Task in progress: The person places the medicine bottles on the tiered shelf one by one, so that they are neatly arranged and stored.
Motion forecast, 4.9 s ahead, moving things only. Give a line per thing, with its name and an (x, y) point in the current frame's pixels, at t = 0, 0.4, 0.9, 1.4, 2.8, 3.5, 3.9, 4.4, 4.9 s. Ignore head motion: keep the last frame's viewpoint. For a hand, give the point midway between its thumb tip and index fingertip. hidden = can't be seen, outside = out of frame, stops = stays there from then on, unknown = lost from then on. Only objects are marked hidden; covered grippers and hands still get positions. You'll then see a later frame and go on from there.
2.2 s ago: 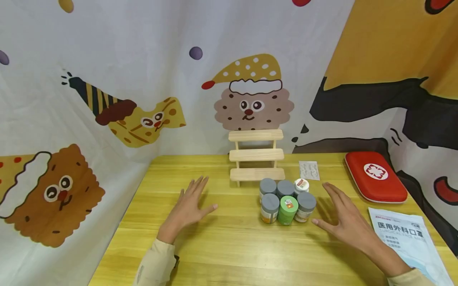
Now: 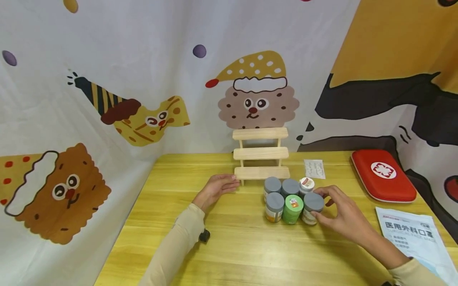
gray-capped medicine bottle: (312, 208) (318, 202) (311, 173) (288, 145) (243, 123) stops
right hand: (316, 204) (321, 196) (316, 166) (292, 139) (244, 114) (255, 124) (272, 146) (291, 178) (297, 201)

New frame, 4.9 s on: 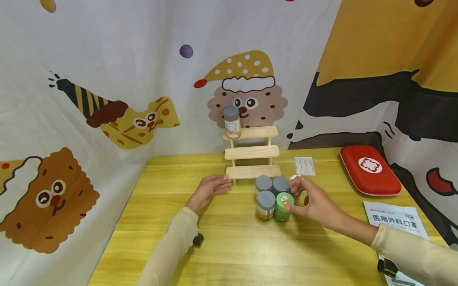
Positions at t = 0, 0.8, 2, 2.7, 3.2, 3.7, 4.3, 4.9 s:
green medicine bottle: (283, 207) (284, 207) (290, 203) (279, 156) (267, 134) (255, 125) (249, 122) (249, 120)
right hand: (288, 198) (288, 206) (295, 197) (285, 148) (272, 126) (260, 119) (253, 112) (253, 112)

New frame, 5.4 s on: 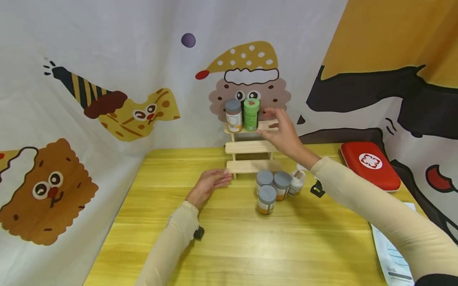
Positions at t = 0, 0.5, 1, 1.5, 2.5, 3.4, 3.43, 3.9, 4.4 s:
gray-capped medicine bottle: (266, 199) (266, 199) (266, 199) (266, 199) (266, 202) (267, 202) (267, 201) (268, 180) (275, 145)
right hand: (262, 121) (269, 152) (272, 183) (270, 196) (268, 200) (270, 198) (271, 197) (273, 172) (280, 138)

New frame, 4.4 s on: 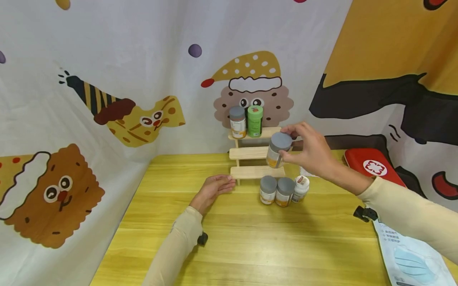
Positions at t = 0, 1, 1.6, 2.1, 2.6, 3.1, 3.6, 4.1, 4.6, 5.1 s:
gray-capped medicine bottle: (278, 150) (276, 122) (274, 119) stops
small white medicine bottle: (300, 188) (300, 188) (300, 188) (300, 188) (300, 188) (300, 188) (304, 188) (303, 188) (304, 183) (302, 166)
right hand: (283, 143) (282, 116) (278, 109) (281, 110) (282, 142) (296, 171) (300, 180) (301, 183) (304, 176) (303, 158)

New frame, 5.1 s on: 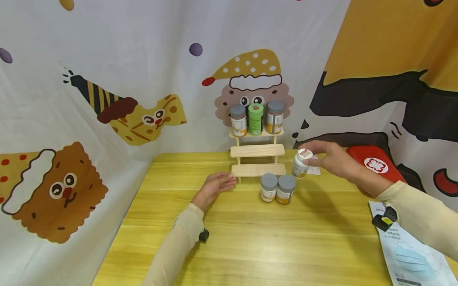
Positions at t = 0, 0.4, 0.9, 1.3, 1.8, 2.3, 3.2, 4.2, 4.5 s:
small white medicine bottle: (301, 163) (285, 155) (264, 144) (247, 142) (241, 143) stops
right hand: (303, 156) (286, 147) (264, 134) (249, 135) (240, 138) (240, 134) (253, 141) (289, 181) (287, 184)

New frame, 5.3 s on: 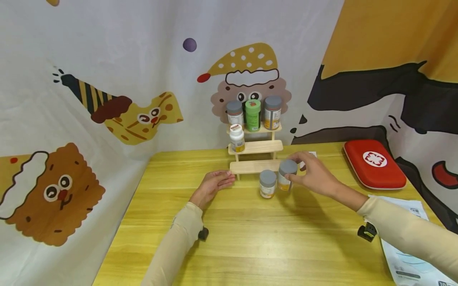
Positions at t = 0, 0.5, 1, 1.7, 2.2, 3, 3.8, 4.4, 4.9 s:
gray-capped medicine bottle: (286, 175) (285, 159) (271, 147) (257, 137) stops
right hand: (288, 169) (286, 151) (272, 139) (258, 131) (253, 131) (257, 128) (266, 154) (266, 174) (268, 178)

